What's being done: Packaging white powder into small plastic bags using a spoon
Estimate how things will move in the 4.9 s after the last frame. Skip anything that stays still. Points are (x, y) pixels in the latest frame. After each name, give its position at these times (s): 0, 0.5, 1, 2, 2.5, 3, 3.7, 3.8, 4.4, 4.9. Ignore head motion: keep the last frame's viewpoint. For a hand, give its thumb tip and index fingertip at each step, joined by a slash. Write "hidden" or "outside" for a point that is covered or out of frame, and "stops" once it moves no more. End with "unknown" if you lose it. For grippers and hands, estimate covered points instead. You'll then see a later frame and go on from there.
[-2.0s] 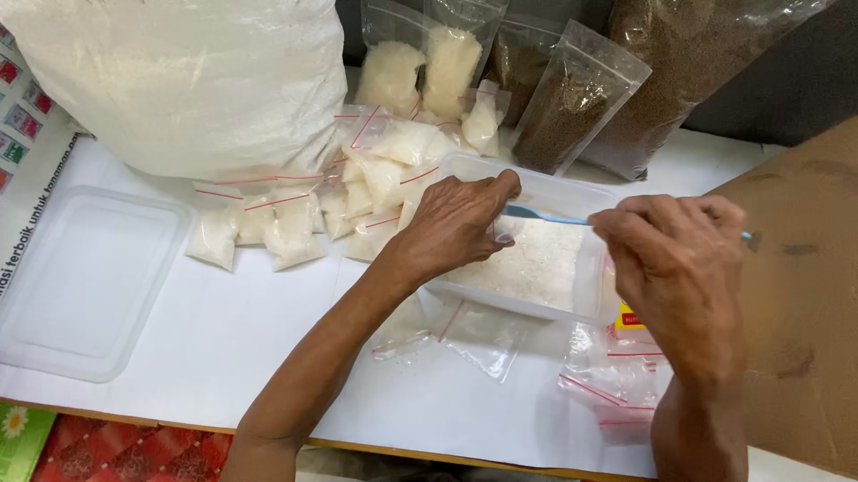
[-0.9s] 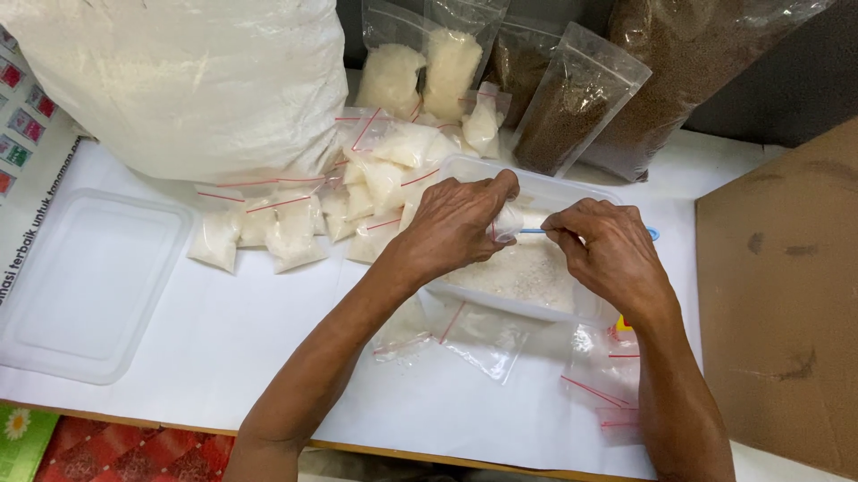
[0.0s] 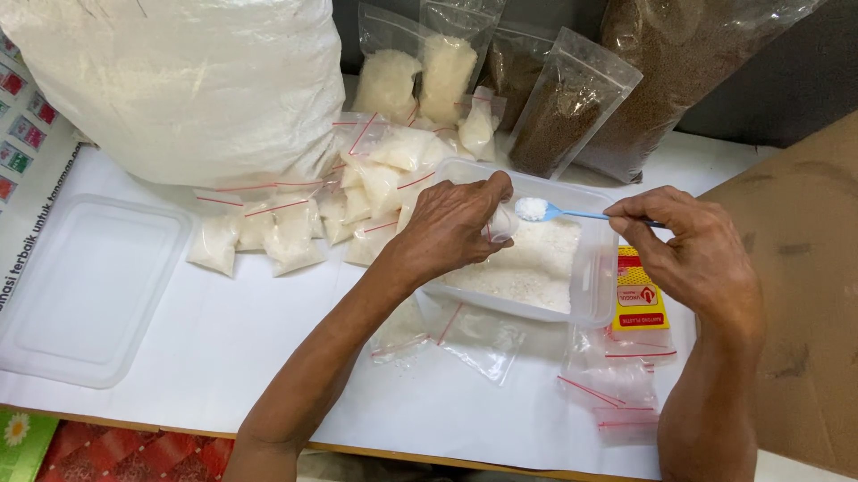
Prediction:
blue plastic spoon: (621, 218) (648, 220) (576, 246) (577, 226) (626, 212) (604, 226) (582, 252) (581, 239) (590, 220) (627, 216)
right hand: (621, 219)/(611, 216) (644, 220)/(623, 218) (569, 251)/(557, 253) (565, 228)/(556, 226) (622, 212)/(612, 207) (591, 215)/(573, 229) (574, 250)/(567, 258) (574, 242)/(561, 246) (584, 218)/(573, 218) (626, 215)/(616, 211)

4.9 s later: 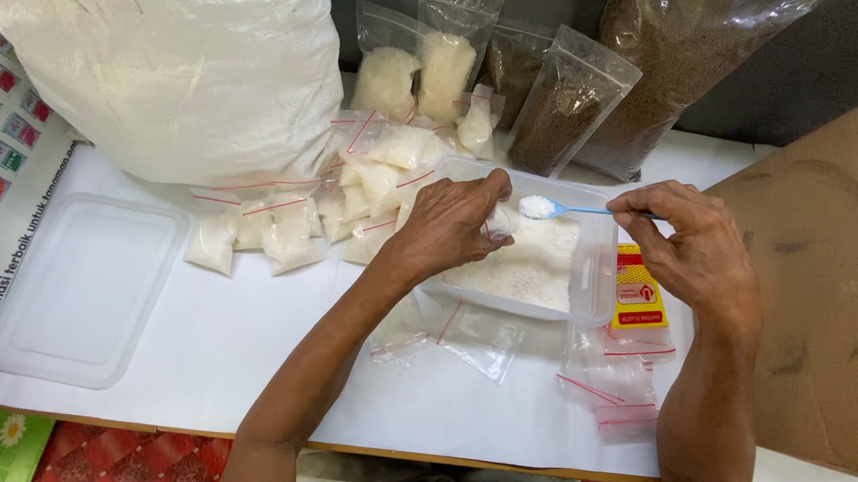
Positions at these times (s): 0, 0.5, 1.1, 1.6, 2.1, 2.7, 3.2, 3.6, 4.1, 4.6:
blue plastic spoon: (626, 214) (639, 223) (605, 239) (591, 222) (606, 225) (606, 237) (587, 243) stops
small zip bag with red seal: (499, 224) (499, 223) (499, 222) (499, 225) (498, 225) (498, 224) (500, 225) (501, 229) (514, 238) (510, 243)
left hand: (506, 243)/(495, 198) (507, 242)/(497, 198) (505, 239)/(496, 198) (505, 241)/(496, 199) (504, 243)/(496, 200) (506, 242)/(496, 200) (504, 243)/(502, 202) (496, 245)/(512, 200) (500, 246)/(522, 207) (496, 236)/(510, 219)
right hand: (625, 213)/(615, 209) (636, 224)/(607, 219) (597, 235)/(577, 241) (583, 220)/(571, 217) (612, 223)/(596, 223) (591, 234)/(572, 241) (547, 230)/(541, 210) (498, 240)/(494, 239) (543, 236)/(535, 239) (541, 247)/(530, 247)

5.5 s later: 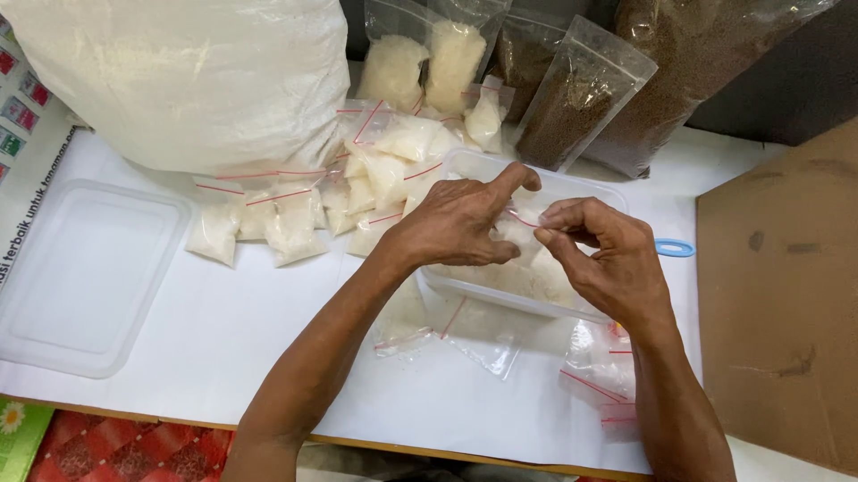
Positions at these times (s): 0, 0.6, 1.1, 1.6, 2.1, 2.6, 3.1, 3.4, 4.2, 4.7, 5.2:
small zip bag with red seal: (517, 233) (522, 218) (530, 210) (513, 238) (526, 228) (532, 234) (536, 242) (533, 227) (401, 134) (397, 217) (408, 217)
left hand: (513, 257)/(528, 193) (532, 257)/(541, 187) (536, 243)/(520, 211) (547, 215)/(524, 219) (538, 259)/(550, 176) (551, 201)/(550, 157) (554, 210)/(560, 165) (542, 259)/(544, 176) (409, 134)/(396, 116) (410, 196)/(404, 187) (431, 173)/(420, 142)
right hand: (546, 231)/(547, 227) (545, 219)/(554, 220) (562, 207)/(564, 187) (548, 217)/(545, 225) (566, 200)/(560, 213) (563, 205)/(556, 217) (567, 204)/(559, 214) (568, 201)/(561, 208) (549, 215)/(539, 199) (534, 228)/(528, 210) (556, 232)/(550, 218)

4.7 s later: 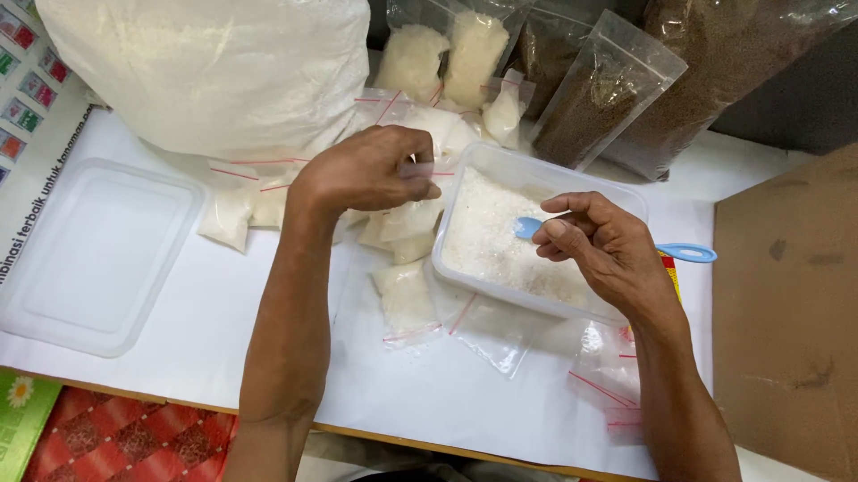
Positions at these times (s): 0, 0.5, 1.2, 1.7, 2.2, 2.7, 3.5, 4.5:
small zip bag with red seal: (493, 333) (493, 333) (489, 327) (523, 292) (578, 236) (560, 233) (567, 229) (590, 205)
left hand: (427, 187)/(420, 178) (450, 165)/(440, 132) (530, 371)/(541, 371) (575, 361)/(615, 366) (601, 221)/(607, 179) (567, 198)/(571, 195) (578, 227)/(565, 225) (587, 199)/(593, 190)
right hand: (551, 226)/(546, 207) (573, 230)/(567, 216) (540, 267)/(531, 256) (624, 269)/(560, 236) (577, 245)/(574, 231) (581, 211)/(588, 202) (585, 216)/(584, 207) (605, 197)/(603, 196)

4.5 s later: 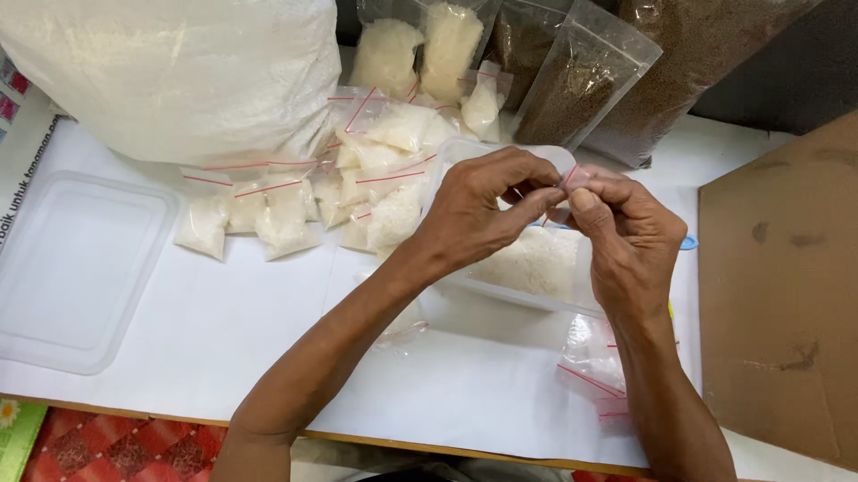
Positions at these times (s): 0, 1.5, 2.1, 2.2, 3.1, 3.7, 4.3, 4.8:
small zip bag with red seal: (563, 198) (545, 198) (545, 199) (545, 198) (550, 195) (546, 195) (541, 193) (541, 204)
left hand: (560, 192)/(565, 183) (537, 191)/(540, 192) (532, 195)/(536, 192) (530, 193)/(534, 192) (534, 196)/(544, 197) (528, 202)/(541, 201) (528, 195)/(545, 195) (530, 206)/(531, 209)
right hand: (580, 189)/(578, 188) (550, 202)/(550, 185) (544, 207)/(545, 189) (545, 207)/(546, 189) (549, 207)/(552, 187) (546, 207)/(551, 185) (544, 205)/(552, 182) (538, 208)/(552, 181)

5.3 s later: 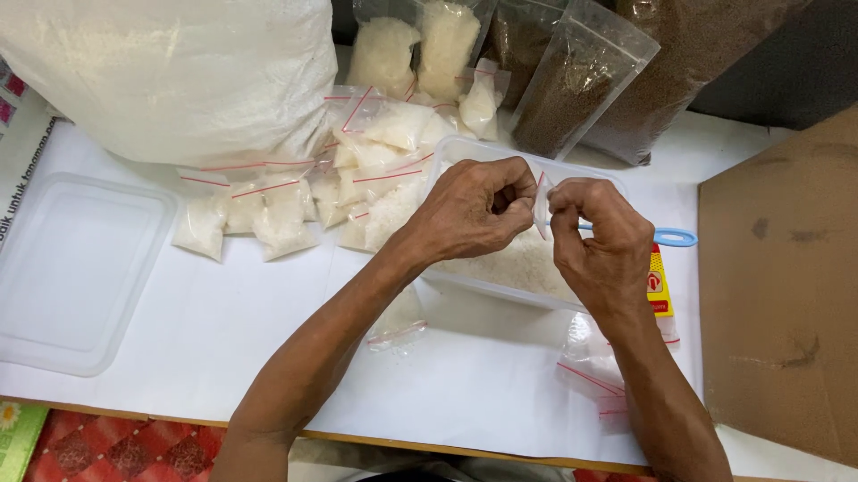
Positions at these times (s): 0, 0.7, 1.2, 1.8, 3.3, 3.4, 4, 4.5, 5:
small zip bag with red seal: (542, 206) (527, 215) (525, 219) (521, 217) (521, 206) (521, 204) (519, 206) (518, 203) (506, 192)
left hand: (530, 204)/(522, 208) (534, 241)/(561, 147) (521, 246)/(571, 162) (522, 241)/(564, 171) (536, 237)/(544, 187) (538, 239)/(540, 192) (530, 234)/(530, 193) (549, 219)/(520, 184) (540, 211)/(515, 170)
right hand: (564, 196)/(554, 203) (516, 232)/(529, 187) (541, 221)/(526, 214) (515, 232)/(518, 221) (519, 214)/(512, 216) (519, 212)/(510, 212) (520, 211)/(517, 215) (566, 226)/(569, 207) (575, 239)/(565, 236)

